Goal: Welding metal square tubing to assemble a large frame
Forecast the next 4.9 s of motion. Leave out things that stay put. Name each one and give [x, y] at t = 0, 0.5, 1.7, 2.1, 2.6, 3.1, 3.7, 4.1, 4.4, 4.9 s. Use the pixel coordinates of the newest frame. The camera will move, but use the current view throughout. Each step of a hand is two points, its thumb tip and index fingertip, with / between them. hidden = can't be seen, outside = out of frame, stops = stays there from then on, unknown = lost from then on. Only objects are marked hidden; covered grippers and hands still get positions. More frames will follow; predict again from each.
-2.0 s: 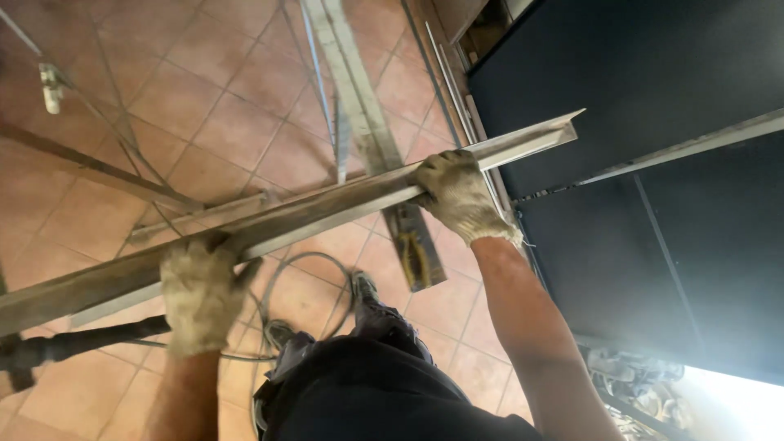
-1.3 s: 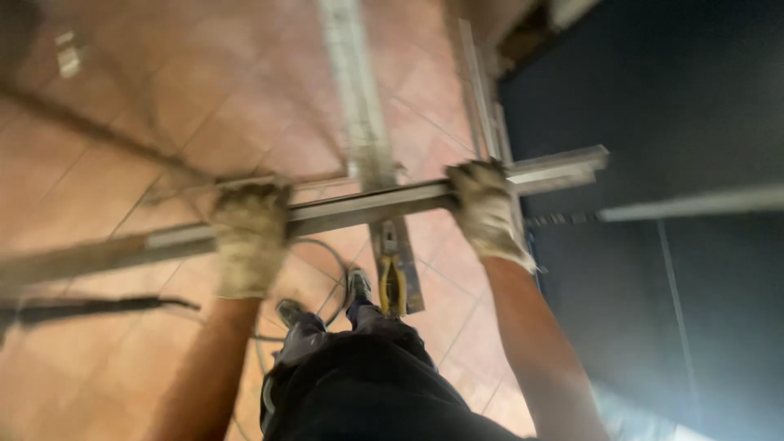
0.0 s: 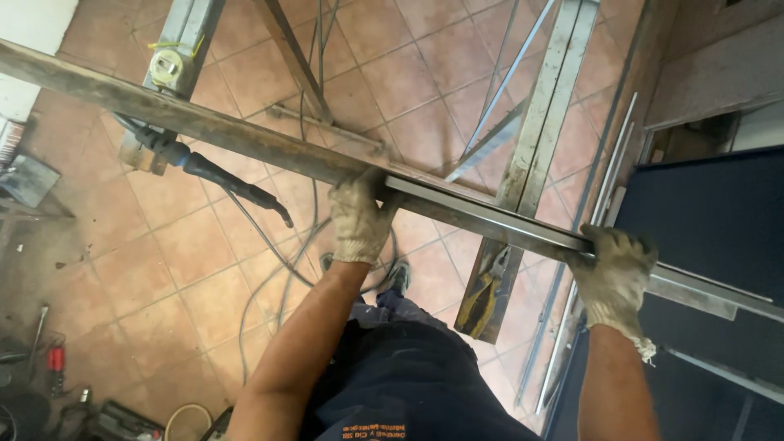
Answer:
long rusty angle iron: [337, 169] [327, 164] [386, 176] [281, 144] stops
square steel tube: [570, 241] [574, 240] [593, 231] stops
left hand: [404, 190]/[383, 174] [394, 189]/[386, 174] [296, 201]/[297, 186] outside/[4, 113] outside outside outside outside outside outside
right hand: [553, 247]/[584, 228] [568, 251]/[581, 236] [399, 235]/[412, 145] [139, 172]/[148, 127] outside outside outside outside outside outside

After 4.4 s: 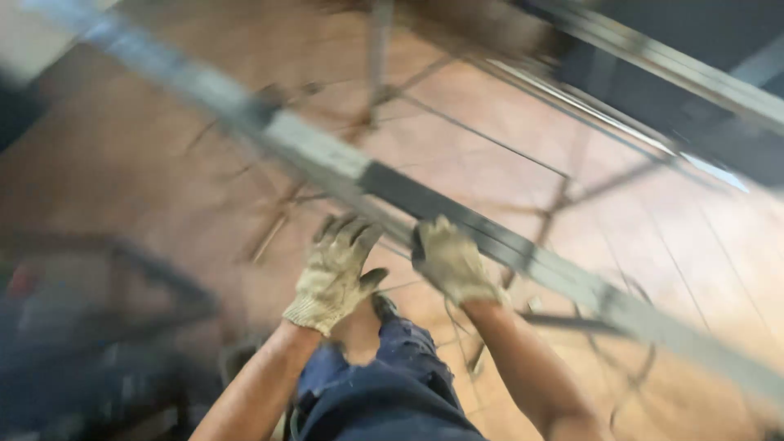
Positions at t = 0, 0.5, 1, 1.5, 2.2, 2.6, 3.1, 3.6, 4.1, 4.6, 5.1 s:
square steel tube: [741, 80] [741, 80] [741, 80] [741, 80] [741, 80] [741, 80] [741, 80] [741, 80] [741, 80] [741, 80] [757, 69]
square steel tube: [386, 218] outside outside outside outside outside outside outside outside outside outside
left hand: [383, 271]/[378, 234] outside outside outside outside outside outside outside outside outside outside
right hand: [425, 253]/[423, 236] outside outside outside outside outside outside outside outside outside outside

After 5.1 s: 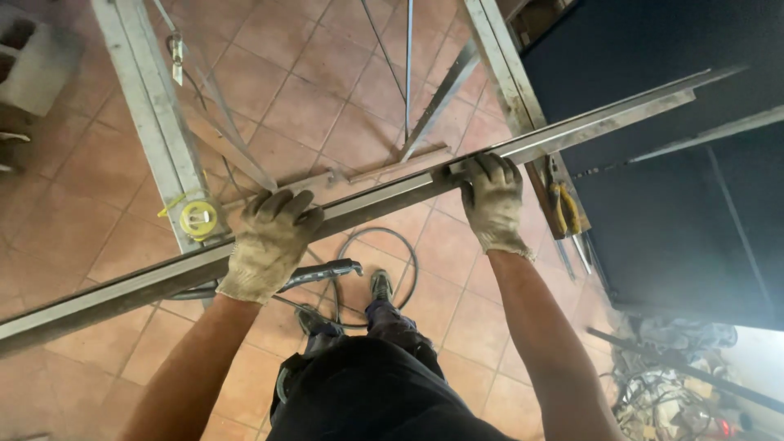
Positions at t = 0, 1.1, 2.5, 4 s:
long rusty angle iron: [361, 211] [347, 206] [421, 182] [369, 201]
square steel tube: [582, 123] [590, 132] [575, 140] [550, 132]
square steel tube: [214, 256] [172, 273] [363, 204] [249, 264]
left hand: [311, 221]/[316, 216] [263, 255]/[258, 253] [506, 168]/[500, 155] [410, 199]/[402, 190]
right hand: [462, 185]/[467, 161] [389, 213]/[392, 202] [586, 132]/[589, 120] [535, 161]/[534, 152]

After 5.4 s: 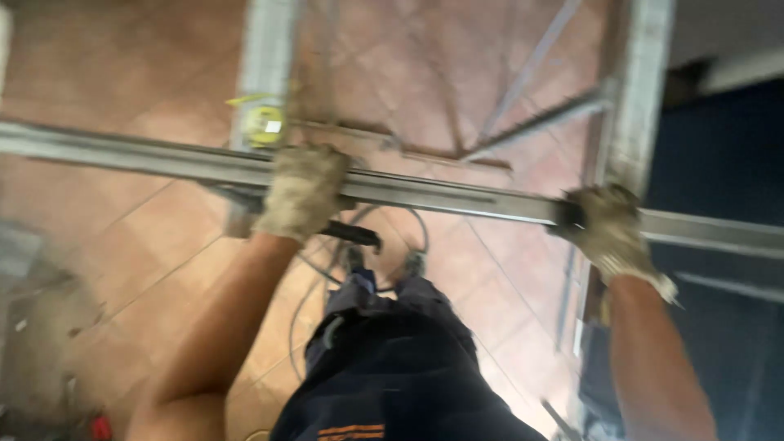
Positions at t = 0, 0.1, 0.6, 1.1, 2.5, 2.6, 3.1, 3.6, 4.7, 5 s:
long rusty angle iron: [386, 178] [402, 176] [427, 182] [430, 185] [457, 193] [463, 189] [441, 199] [443, 192] [446, 191] [423, 178]
square steel tube: [649, 225] [658, 225] [659, 226] [646, 222] [591, 224] [595, 223] [593, 232] [619, 223] [628, 219] [625, 212]
square steel tube: [227, 168] [239, 168] [265, 172] [279, 174] hidden hidden hidden [251, 181] [236, 176] [219, 170]
left hand: [350, 198]/[342, 177] [364, 206]/[350, 169] [393, 210]/[380, 173] [457, 210]/[460, 200] [475, 192]/[461, 201] [464, 186]/[454, 207] [453, 206]/[451, 211] [502, 215]/[511, 208] [499, 228]/[504, 213] [471, 273]/[476, 253]
right hand: [552, 230]/[566, 204] [551, 231]/[566, 193] [544, 227]/[563, 187] [547, 226]/[564, 188] [722, 229]/[735, 208] [716, 234]/[730, 205] [721, 237]/[712, 221] [692, 248]/[703, 220] stops

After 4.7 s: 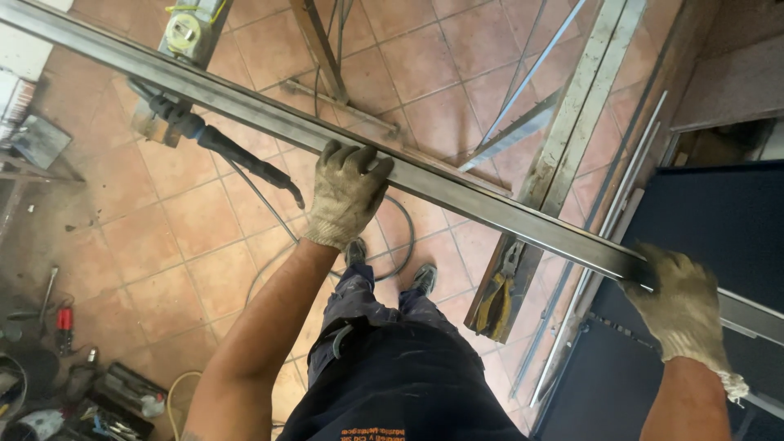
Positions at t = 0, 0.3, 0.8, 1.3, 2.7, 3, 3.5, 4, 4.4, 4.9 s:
long rusty angle iron: [386, 159] [380, 148] [369, 136] [359, 128] [385, 143] stops
square steel tube: [588, 250] [587, 243] [547, 225] hidden [580, 238] stops
square steel tube: [165, 76] [155, 68] [155, 68] [196, 75] [252, 91] stops
black MIG welding torch: [227, 147] [227, 147] [227, 147] [227, 147] [198, 174] [315, 245] [562, 406] [588, 398] [727, 438] outside
left hand: [383, 181]/[387, 164] [351, 224]/[353, 201] [306, 225]/[307, 206] [224, 116]/[224, 95] [174, 192]/[177, 167] [253, 270]/[280, 225] [462, 411]/[481, 396] [494, 350]/[504, 327] [604, 284]/[643, 247] [618, 261]/[618, 228]
right hand: [622, 282]/[639, 247] [619, 279]/[638, 248] [592, 264]/[622, 229] unknown

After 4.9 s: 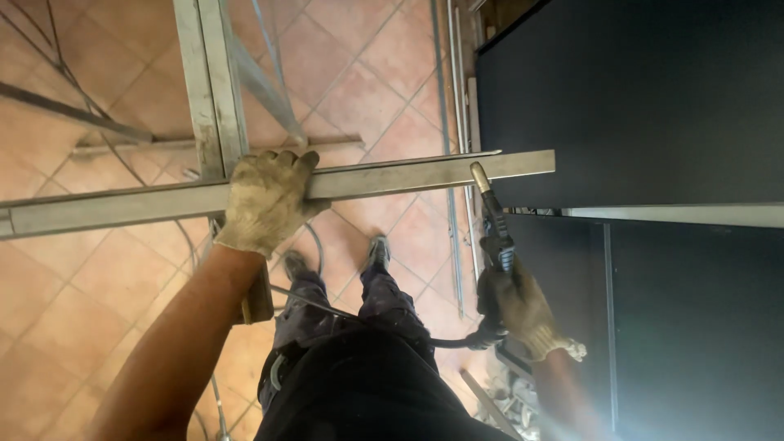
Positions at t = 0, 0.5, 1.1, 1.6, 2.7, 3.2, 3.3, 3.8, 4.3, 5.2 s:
black MIG welding torch: [502, 251] [497, 249] [518, 243] [519, 235] [523, 232] [526, 230] [527, 230] [527, 230] [533, 241] [534, 237]
left hand: [327, 196]/[311, 163] [324, 206]/[308, 174] [387, 200]/[376, 170] [388, 199]/[378, 170] stops
right hand: [492, 273]/[481, 282] [494, 262]/[486, 284] [512, 254]/[498, 277] [511, 249]/[502, 271] [517, 240]/[506, 257] [523, 239]/[509, 256] [524, 238]/[509, 255] [525, 240]/[512, 254] [530, 253]/[514, 273] [531, 250]/[511, 264]

